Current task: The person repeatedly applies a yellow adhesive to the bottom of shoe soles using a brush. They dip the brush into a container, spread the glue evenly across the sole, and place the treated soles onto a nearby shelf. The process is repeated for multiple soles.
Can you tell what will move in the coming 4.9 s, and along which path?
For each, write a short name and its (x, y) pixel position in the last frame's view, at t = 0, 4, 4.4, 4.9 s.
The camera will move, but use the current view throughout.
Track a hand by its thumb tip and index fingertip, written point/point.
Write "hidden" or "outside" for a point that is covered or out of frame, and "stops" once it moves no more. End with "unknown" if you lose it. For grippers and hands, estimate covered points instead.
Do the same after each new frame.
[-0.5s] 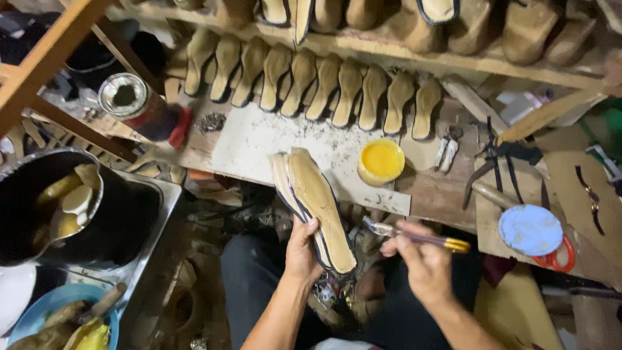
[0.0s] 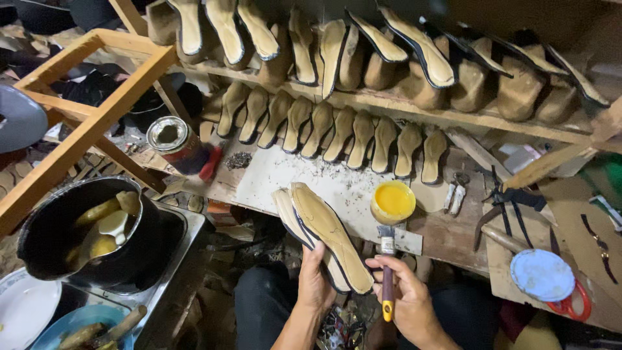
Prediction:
glue brush with purple and yellow handle: (387, 274) hidden (425, 170) (407, 190)
tan sole with black edge: (303, 226) (319, 256) (321, 259) (333, 278)
tan sole with black edge: (292, 220) (308, 236) (309, 238) (315, 252)
left hand: (319, 247)/(319, 225) (312, 260)/(326, 249) (316, 265)/(327, 255) (327, 287)/(334, 266)
right hand: (377, 287)/(379, 257) (324, 10)/outside (410, 174)/(409, 171) (400, 198)/(408, 194)

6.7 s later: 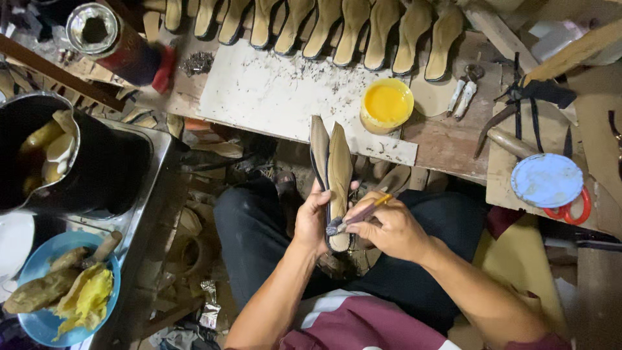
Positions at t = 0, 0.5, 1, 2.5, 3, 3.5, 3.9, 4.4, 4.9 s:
glue brush with purple and yellow handle: (362, 213) (391, 190) (404, 95) (379, 188) (374, 239) (438, 158) (440, 169) (418, 192) (400, 209)
tan sole with black edge: (339, 185) (321, 181) (333, 193) (344, 191) (342, 183) (358, 207) (360, 214) (352, 199) (335, 164)
tan sole with black edge: (319, 158) (295, 155) (304, 170) (320, 163) (315, 155) (336, 175) (342, 179) (329, 164) (298, 152)
left hand: (326, 193)/(337, 166) (310, 189)/(315, 161) (324, 207)/(323, 173) (326, 201)/(335, 167) (327, 192)/(331, 159) (335, 221)/(351, 182) (335, 228)/(353, 187) (328, 212)/(346, 172) (325, 184)/(322, 149)
right hand: (349, 230)/(351, 220) (383, 199)/(385, 193) (395, 101)/(403, 98) (364, 200)/(363, 192) (363, 251)/(363, 238) (413, 161)/(418, 154) (409, 171)/(416, 160) (398, 193)/(398, 185) (394, 211)/(396, 190)

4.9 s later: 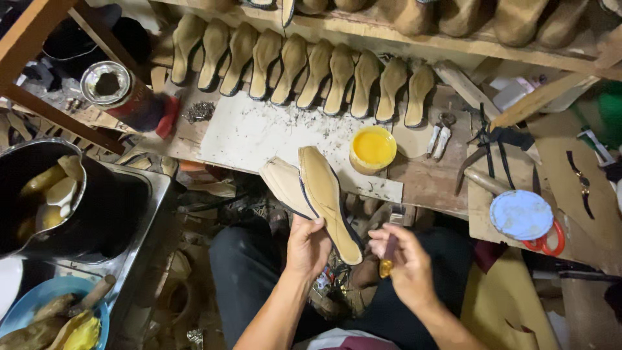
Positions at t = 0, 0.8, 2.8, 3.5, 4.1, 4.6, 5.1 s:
glue brush with purple and yellow handle: (391, 245) (403, 207) hidden (386, 132) (386, 183) (393, 199) (370, 222)
tan sole with black edge: (328, 203) (330, 167) hidden hidden hidden hidden hidden
tan sole with black edge: (294, 192) (289, 199) (302, 219) (311, 250) (331, 251) (348, 256) (342, 245)
left hand: (320, 222)/(316, 189) (285, 206)/(294, 182) (297, 213)/(310, 204) (309, 245)/(311, 213) (334, 253)/(330, 205) (350, 260)/(348, 206) (316, 219)/(344, 204)
right hand: (386, 246)/(386, 227) (389, 220)/(396, 188) outside (377, 140)/(383, 139) (375, 195)/(372, 187) (373, 206)/(376, 198) (359, 237)/(357, 233)

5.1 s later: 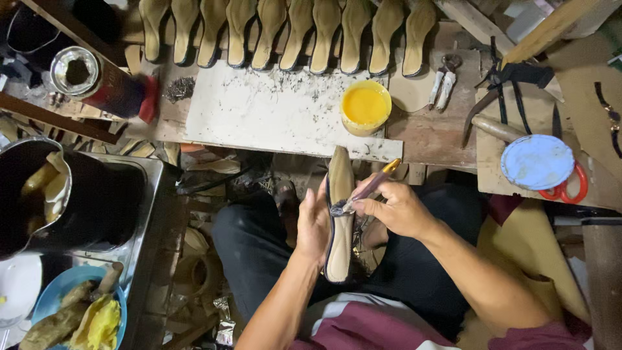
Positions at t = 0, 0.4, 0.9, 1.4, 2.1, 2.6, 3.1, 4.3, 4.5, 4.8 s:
glue brush with purple and yellow handle: (367, 188) (364, 215) (362, 261) (409, 105) (402, 120) (378, 176) (367, 206) (424, 161) (407, 173) (394, 184)
tan sole with black edge: (339, 214) (329, 198) (325, 196) (316, 202) (331, 216) (331, 214) (334, 204) (346, 218) (348, 222) (347, 217)
left hand: (308, 190)/(339, 171) (316, 187)/(319, 159) (310, 182)/(315, 158) (301, 192)/(308, 162) (313, 208)/(327, 173) (314, 204)/(326, 171) (318, 194)/(328, 162) (332, 210)/(351, 175) (337, 215)/(352, 180) (338, 210)/(351, 175)
right hand: (357, 204)/(354, 199) (349, 230)/(349, 218) (351, 267)/(350, 253) (393, 116)/(397, 109) (386, 137)/(383, 132) (365, 189)/(361, 184) (357, 218)/(356, 207) (401, 163)/(406, 155) (392, 171)/(399, 161) (378, 184)/(383, 172)

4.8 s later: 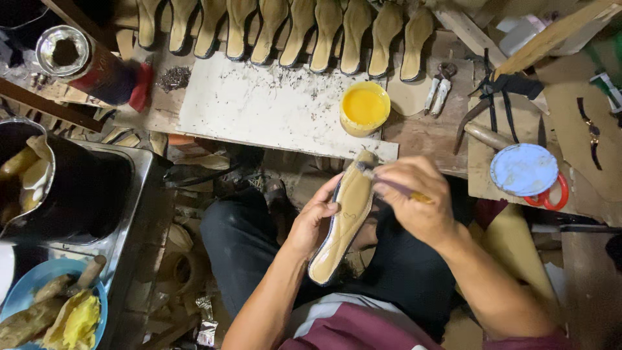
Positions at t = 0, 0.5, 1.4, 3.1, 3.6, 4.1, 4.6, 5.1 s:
glue brush with purple and yellow handle: (394, 184) (365, 221) (416, 178) hidden hidden hidden (399, 180) (559, 319)
tan sole with black edge: (343, 216) (336, 206) (346, 135) hidden hidden hidden hidden hidden
left hand: (335, 208)/(348, 174) (308, 182)/(339, 164) (289, 177)/(300, 153) (310, 176)/(322, 194) (311, 176)/(322, 193) (314, 180)/(322, 194) (323, 203)/(327, 200) (334, 209)/(334, 222)
right hand: (377, 183)/(384, 172) (358, 229)/(357, 216) (401, 202)/(417, 153) unknown

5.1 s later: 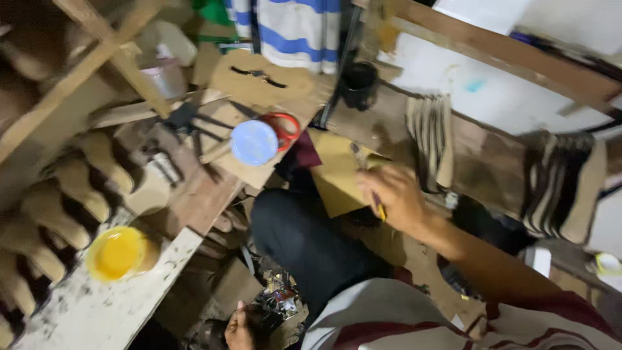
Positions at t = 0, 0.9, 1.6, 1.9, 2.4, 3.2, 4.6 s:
glue brush with purple and yellow handle: (369, 183) (479, 149) (267, 270) (266, 268) (283, 267) (270, 271) (110, 232)
stack of black and tan soles: (431, 141) (446, 128) (208, 313) (150, 344) outside outside outside
left hand: (239, 296)/(253, 300) (254, 304)/(255, 297) (232, 310)/(209, 294) (176, 336)/(145, 326) outside outside outside/(226, 339)
right hand: (363, 189)/(361, 172) (441, 180)/(473, 140) (280, 311)/(257, 262) (277, 313)/(251, 259) (290, 294)/(268, 258) (277, 292)/(254, 265) (113, 247)/(120, 234)

